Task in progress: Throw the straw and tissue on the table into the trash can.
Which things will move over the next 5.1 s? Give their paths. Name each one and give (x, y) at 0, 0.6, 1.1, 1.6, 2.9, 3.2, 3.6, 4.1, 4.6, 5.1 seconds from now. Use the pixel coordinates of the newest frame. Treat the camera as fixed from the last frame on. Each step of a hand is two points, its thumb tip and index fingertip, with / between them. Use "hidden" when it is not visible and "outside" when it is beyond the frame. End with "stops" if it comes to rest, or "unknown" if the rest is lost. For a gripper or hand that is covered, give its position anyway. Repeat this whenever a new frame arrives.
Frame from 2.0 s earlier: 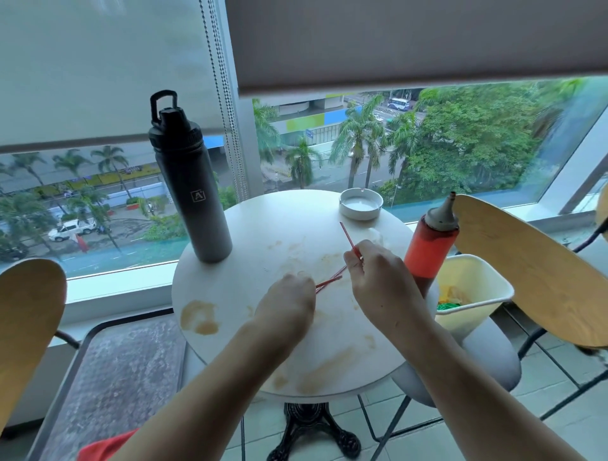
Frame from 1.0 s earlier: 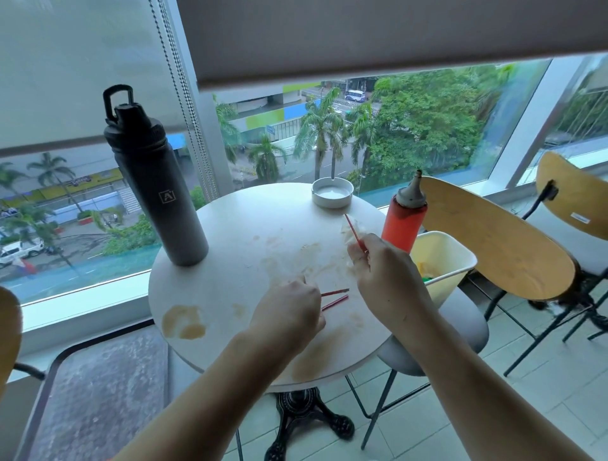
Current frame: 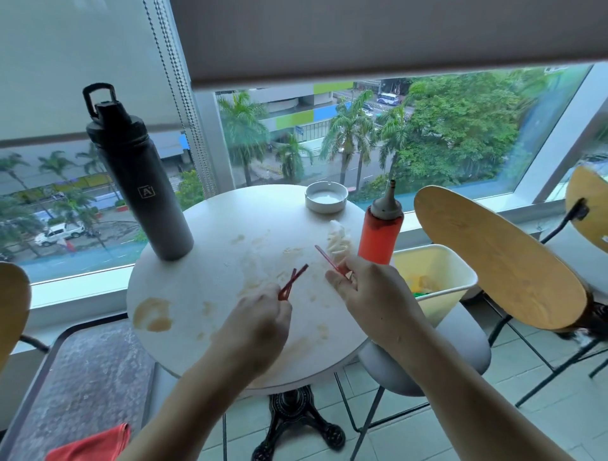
bunch of red straws: (292, 280) (353, 273) (426, 251) (406, 243) hidden (406, 284) stops
single red straw: (332, 261) (391, 281) (455, 249) (441, 220) hidden hidden hidden hidden hidden hidden
crumpled white tissue: (338, 241) (338, 241) (338, 241) (338, 241) (338, 241) (338, 241) (338, 241) (326, 243) (311, 245) (295, 247)
left hand: (283, 294)/(286, 306) (375, 287)/(384, 296) (455, 257)/(459, 263) (428, 245)/(437, 247) (430, 285)/(436, 282) (369, 293)/(377, 293) (288, 277)/(296, 278) (247, 271)/(257, 274) (247, 261)/(256, 264) (247, 259)/(257, 262)
right hand: (329, 269)/(337, 273) (394, 288)/(409, 296) (462, 235)/(462, 260) (439, 233)/(437, 240) (434, 268)/(443, 283) (380, 287)/(387, 301) (308, 270)/(317, 282) (316, 253)/(313, 229) (331, 253)/(324, 240) (301, 249)/(300, 244)

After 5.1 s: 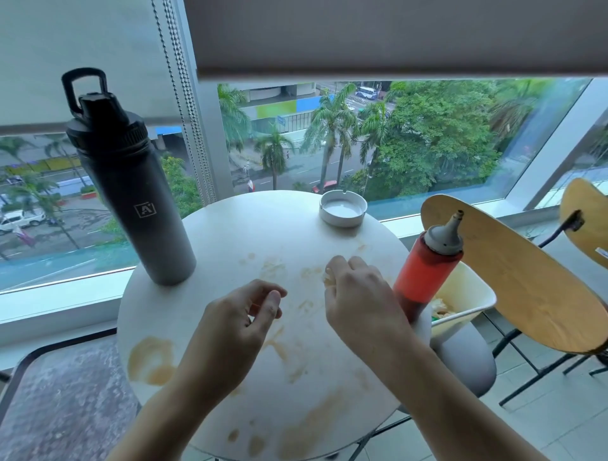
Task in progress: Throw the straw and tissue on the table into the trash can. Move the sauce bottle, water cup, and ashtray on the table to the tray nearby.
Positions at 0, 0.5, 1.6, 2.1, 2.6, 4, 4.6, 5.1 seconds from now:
crumpled white tissue: (329, 278) (360, 318) (472, 278) (442, 290) (442, 305) (442, 305) (442, 305) hidden
red sauce squeeze bottle: (427, 270) (427, 270) (427, 270) (427, 270) (427, 270) (393, 280) (279, 300) (91, 399)
left hand: (276, 296)/(286, 299) (317, 318)/(298, 345) (499, 291)/(493, 271) (488, 285)/(470, 265) (490, 295)/(476, 285) (420, 298)/(390, 272) (317, 321)/(278, 296) (135, 433)/(92, 391)
right hand: (334, 279)/(330, 272) (349, 315)/(355, 323) (487, 276)/(483, 274) (462, 279)/(449, 266) (465, 277)/(452, 261) (404, 310)/(390, 278) (321, 325)/(302, 290) (184, 381)/(172, 358)

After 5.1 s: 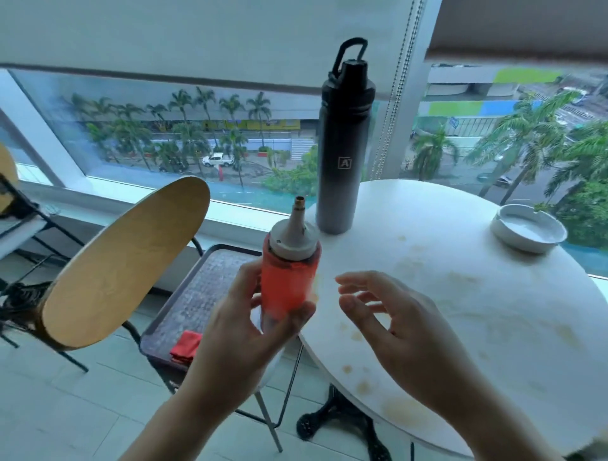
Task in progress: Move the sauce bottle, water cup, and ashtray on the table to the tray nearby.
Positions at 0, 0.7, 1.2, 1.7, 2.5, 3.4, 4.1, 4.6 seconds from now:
red sauce squeeze bottle: (289, 276) (201, 324) (156, 296) (163, 271) (184, 285) (182, 281) stops
left hand: (311, 312)/(288, 272) (234, 349)/(207, 324) (178, 312)/(160, 290) (174, 282)/(165, 269) (193, 294)/(185, 278) (189, 295)/(190, 295) (264, 213)/(275, 205) (338, 192)/(322, 157)
right hand: (347, 298)/(337, 280) (264, 334)/(266, 323) (204, 313)/(211, 301) (195, 289)/(203, 276) (210, 307)/(218, 299) (197, 279)/(208, 271) (333, 227)/(344, 210) (505, 231)/(511, 221)

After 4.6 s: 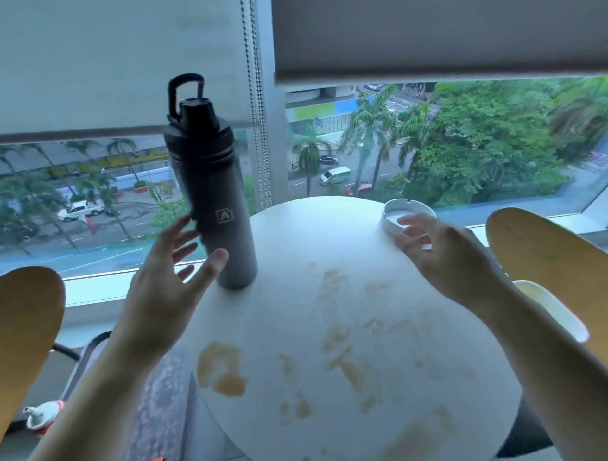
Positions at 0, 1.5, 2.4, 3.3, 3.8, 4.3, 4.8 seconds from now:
black water bottle: (213, 197) (206, 200) (181, 218) outside (4, 326) (52, 322) (73, 333)
white round ashtray: (406, 216) (401, 219) (327, 223) (143, 276) (113, 317) (141, 329) (156, 353)
left hand: (226, 253)/(194, 212) (254, 231)/(205, 214) (230, 252)/(187, 221) (17, 340)/outside (37, 360)/(10, 320) (73, 354)/(51, 319) (85, 363)/(75, 332)
right hand: (398, 237)/(398, 224) (432, 206)/(422, 208) (354, 203)/(341, 198) (155, 250)/(148, 248) (123, 299)/(117, 298) (146, 314)/(142, 313) (161, 338)/(157, 336)

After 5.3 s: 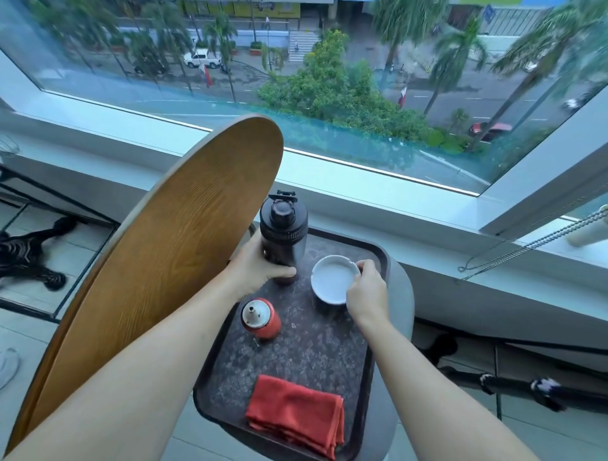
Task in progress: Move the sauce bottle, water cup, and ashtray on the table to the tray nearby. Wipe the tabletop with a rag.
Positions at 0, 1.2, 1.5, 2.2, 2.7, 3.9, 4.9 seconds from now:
folded red rag: (296, 414) (296, 414) (296, 414) (296, 414) (289, 403) (391, 399) outside
left hand: (299, 273)/(287, 236) (286, 275)/(274, 248) (253, 257)/(241, 246) (239, 398)/(249, 392) (259, 404)/(253, 383) (418, 419)/(434, 398) unknown
right hand: (363, 280)/(354, 271) (340, 271)/(338, 260) (319, 303)/(319, 302) (308, 402)/(311, 391) (306, 421)/(316, 391) outside unknown

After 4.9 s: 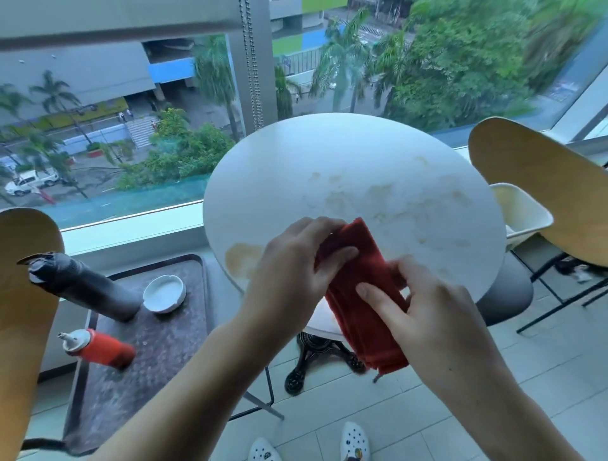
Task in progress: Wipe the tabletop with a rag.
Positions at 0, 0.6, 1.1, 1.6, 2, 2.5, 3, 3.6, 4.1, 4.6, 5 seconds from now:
folded red rag: (363, 295) (416, 285) (401, 278) (396, 261) (398, 232) (397, 236) (407, 222) (327, 227) (356, 225) (306, 228) (304, 252)
left hand: (354, 250)/(348, 230) (402, 241)/(392, 225) (347, 260)/(341, 250) (333, 273)/(333, 260) (341, 258)/(335, 243) (282, 197)/(274, 183) (277, 199)/(271, 180) stops
right hand: (360, 285)/(374, 280) (417, 276)/(431, 259) (411, 273)/(392, 246) (407, 282)/(390, 235) (394, 235)/(389, 198) (392, 259)/(383, 211) (409, 235)/(395, 195) (314, 250)/(312, 204) (356, 240)/(351, 200) (292, 245)/(301, 201) (294, 283)/(296, 232)

